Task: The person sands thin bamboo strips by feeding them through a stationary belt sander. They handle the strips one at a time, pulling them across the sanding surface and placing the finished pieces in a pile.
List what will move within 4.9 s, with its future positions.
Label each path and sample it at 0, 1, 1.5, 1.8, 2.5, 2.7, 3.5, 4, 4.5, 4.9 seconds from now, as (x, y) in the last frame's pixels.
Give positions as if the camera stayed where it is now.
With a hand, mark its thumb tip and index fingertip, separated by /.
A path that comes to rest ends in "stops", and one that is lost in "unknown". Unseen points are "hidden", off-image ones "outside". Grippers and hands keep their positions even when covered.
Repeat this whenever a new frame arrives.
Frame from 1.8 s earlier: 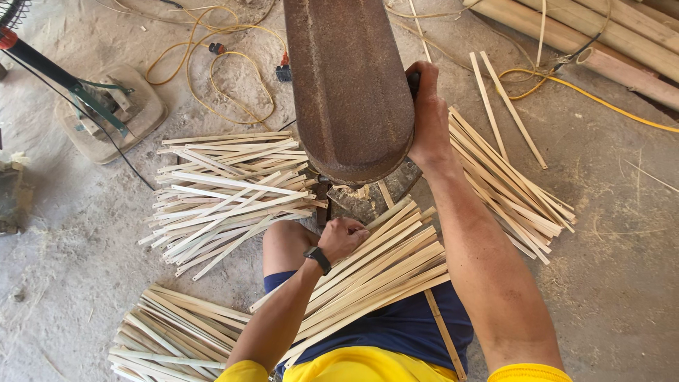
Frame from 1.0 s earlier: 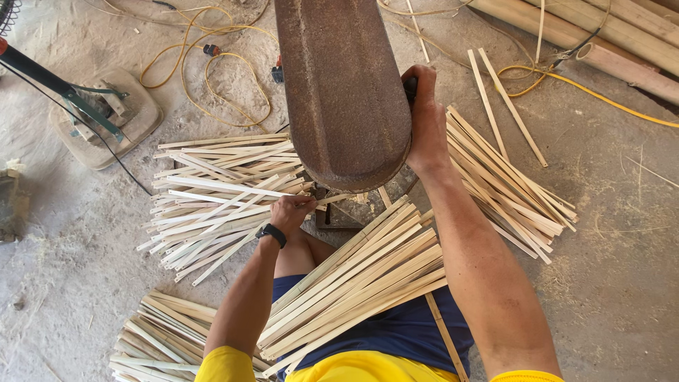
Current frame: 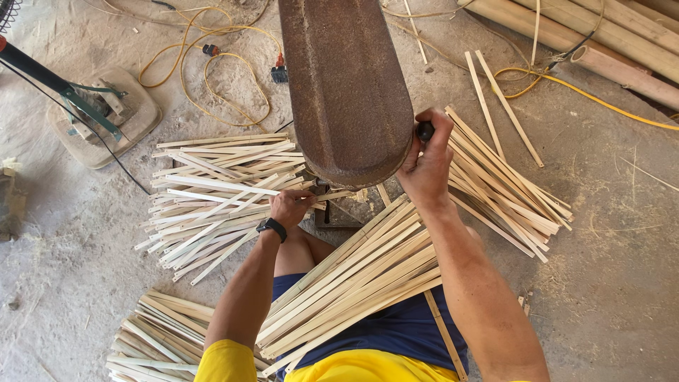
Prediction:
black machine lever knob: (425, 131) (410, 92) (410, 91) (415, 91) (414, 92) (416, 92) (424, 125) (425, 139) (425, 156) (403, 86)
thin bamboo strip: (274, 206) (249, 216) hidden hidden hidden hidden hidden hidden hidden hidden
thin bamboo strip: hidden hidden (325, 250) (314, 258) (271, 213) (271, 212) (273, 211) (272, 211) (272, 212) (254, 212)
left hand: (315, 199)/(313, 197) (297, 200)/(295, 197) (362, 227)/(361, 223) (340, 224)/(339, 223) (321, 198)/(318, 196) (322, 199)/(320, 197) (323, 199)/(321, 197) (323, 198)/(320, 197) (322, 199)/(321, 197) (301, 199)/(298, 198)
right hand: (409, 125)/(422, 117) (385, 109)/(407, 75) (391, 102)/(411, 75) (391, 105)/(414, 74) (389, 106)/(414, 76) (387, 109)/(415, 76) (408, 124)/(422, 113) (413, 133)/(426, 128) (413, 141)/(426, 136) (387, 99)/(403, 71)

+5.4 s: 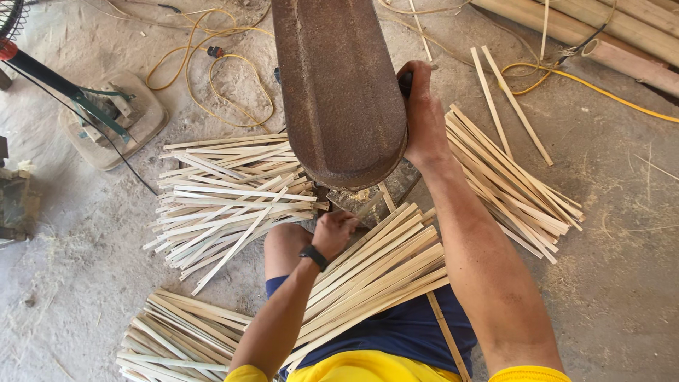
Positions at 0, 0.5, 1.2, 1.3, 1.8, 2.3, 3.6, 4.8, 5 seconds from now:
black machine lever knob: (405, 83) (407, 83) (412, 87) (414, 87) (420, 106) (425, 127) (406, 74) stops
thin bamboo strip: (321, 261) (275, 213) (277, 207) (277, 207) (277, 208) (279, 209) (256, 213) hidden hidden
left hand: (354, 221)/(356, 221) (329, 199)/(325, 197) (329, 197)/(325, 195) (330, 197)/(326, 195) (329, 197)/(325, 196) (330, 198)/(325, 196) (306, 199)/(304, 195) (345, 239)/(343, 232) (344, 234)/(346, 226)
right hand: (390, 92)/(402, 68) (391, 98)/(407, 69) (392, 100)/(412, 71) (390, 105)/(414, 71) (389, 116)/(417, 96) (408, 123)/(423, 116) (399, 70)/(396, 75) (374, 87)/(393, 64) (381, 81)/(393, 62)

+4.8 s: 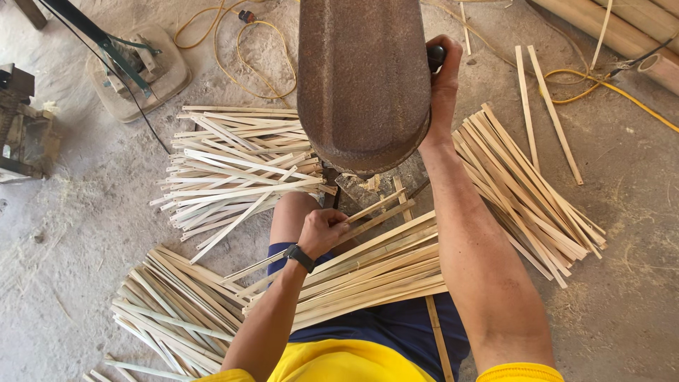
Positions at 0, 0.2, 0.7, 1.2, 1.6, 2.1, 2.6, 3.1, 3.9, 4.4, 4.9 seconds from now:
black machine lever knob: (435, 55) (437, 54) (449, 52) (453, 52) (463, 85) (457, 129) (455, 133) (445, 58) (444, 50) (445, 51) (450, 64)
thin bamboo strip: (316, 237) (318, 237) (284, 215) (277, 187) (278, 186) (280, 186) (282, 184) (280, 187) hidden hidden hidden
greenish bamboo strip: (327, 247) (323, 242) (319, 237) (319, 237) (319, 237) (319, 237) (319, 237) (319, 237) (299, 221) (280, 191) (280, 191)
left hand: (347, 225)/(346, 218) (346, 219)/(349, 212) (336, 204)/(341, 195) (338, 182)/(340, 179) (341, 183)/(340, 181) (340, 183)/(340, 181) (339, 183)/(340, 181) (338, 184)/(339, 182) (353, 203)/(358, 201) (339, 182)/(335, 179) (341, 183)/(336, 178)
right hand: (400, 68)/(425, 45) (409, 63)/(425, 43) (410, 63)/(428, 44) (418, 65)/(432, 48) (422, 90)/(448, 72) (446, 130)/(452, 115) (446, 133)/(449, 118) (440, 58)/(425, 52) (444, 50)/(432, 41) (444, 51)/(431, 45) (443, 68)/(435, 54)

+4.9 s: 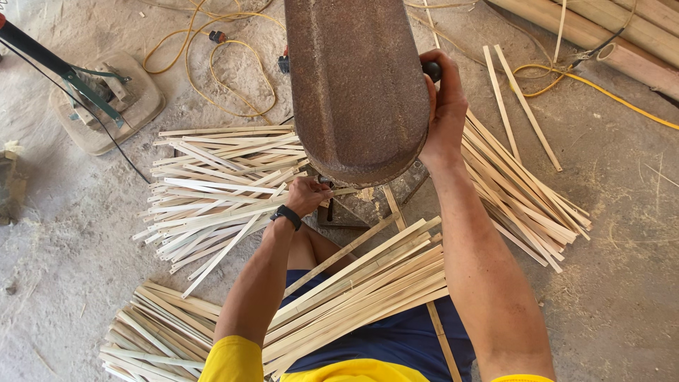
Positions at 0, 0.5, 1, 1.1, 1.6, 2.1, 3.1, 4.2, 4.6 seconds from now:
black machine lever knob: (431, 71) (438, 109) (439, 130) (441, 135) (440, 158) (422, 60) (420, 60) (438, 124) (444, 150)
thin bamboo strip: (321, 265) (321, 265) (321, 265) (321, 265) (321, 265) (321, 265) (269, 206) stops
right hand: (425, 75)/(415, 63) (430, 111)/(429, 95) (433, 131)/(434, 115) (434, 136)/(436, 121) (430, 154)/(437, 144) (440, 53)/(405, 65) (439, 60)/(404, 68) (427, 128)/(433, 110) (434, 147)/(442, 136)

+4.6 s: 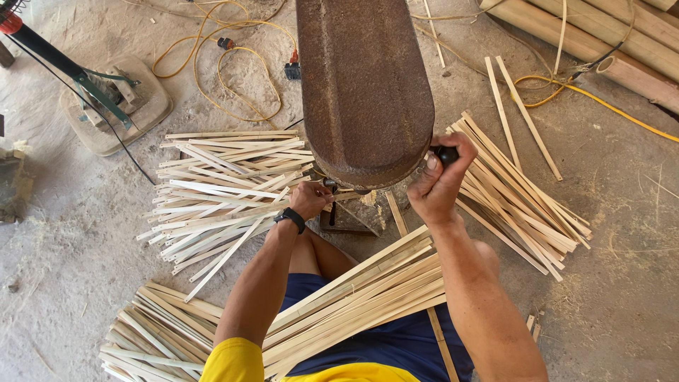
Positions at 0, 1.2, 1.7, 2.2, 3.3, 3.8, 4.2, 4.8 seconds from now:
black machine lever knob: (447, 155) hidden hidden hidden hidden hidden (457, 131) (448, 110)
thin bamboo strip: (275, 207) outside hidden hidden hidden hidden hidden hidden
thin bamboo strip: hidden hidden (377, 282) (300, 258) (269, 217) stops
left hand: (332, 197)/(329, 194) (163, 361)/(140, 363) (411, 283)/(406, 269) (327, 250)/(337, 231) (313, 207)/(313, 204) (323, 205)/(321, 203) (336, 196)/(330, 201) (332, 197)/(326, 202)

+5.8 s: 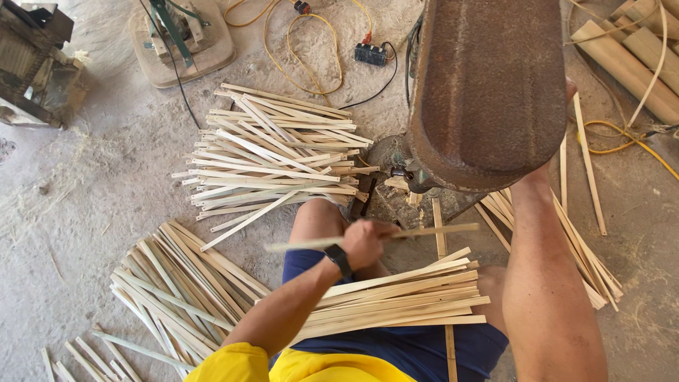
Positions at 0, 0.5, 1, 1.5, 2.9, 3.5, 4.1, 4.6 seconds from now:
black machine lever knob: hidden hidden (564, 99) (562, 140) (561, 105) (550, 84) (556, 89) (553, 89)
thin bamboo strip: (371, 237) (308, 186) (310, 183) (311, 183) (313, 183) hidden hidden hidden
thin bamboo strip: hidden hidden hidden hidden hidden (372, 275) (359, 238) (322, 193)
left hand: (382, 230)/(396, 228) (350, 189)/(345, 186) (355, 186)/(347, 183) (381, 189)/(374, 189) (382, 191)/(374, 187) (411, 270)/(408, 269) (395, 226)/(398, 222) (373, 191)/(373, 184)
right hand: (533, 94)/(528, 80) (508, 99)/(536, 82) (525, 98)/(547, 92) (484, 140)/(557, 130) (541, 103)/(542, 94) (547, 84)/(526, 86) (525, 96)/(542, 85) (521, 93)/(543, 81)

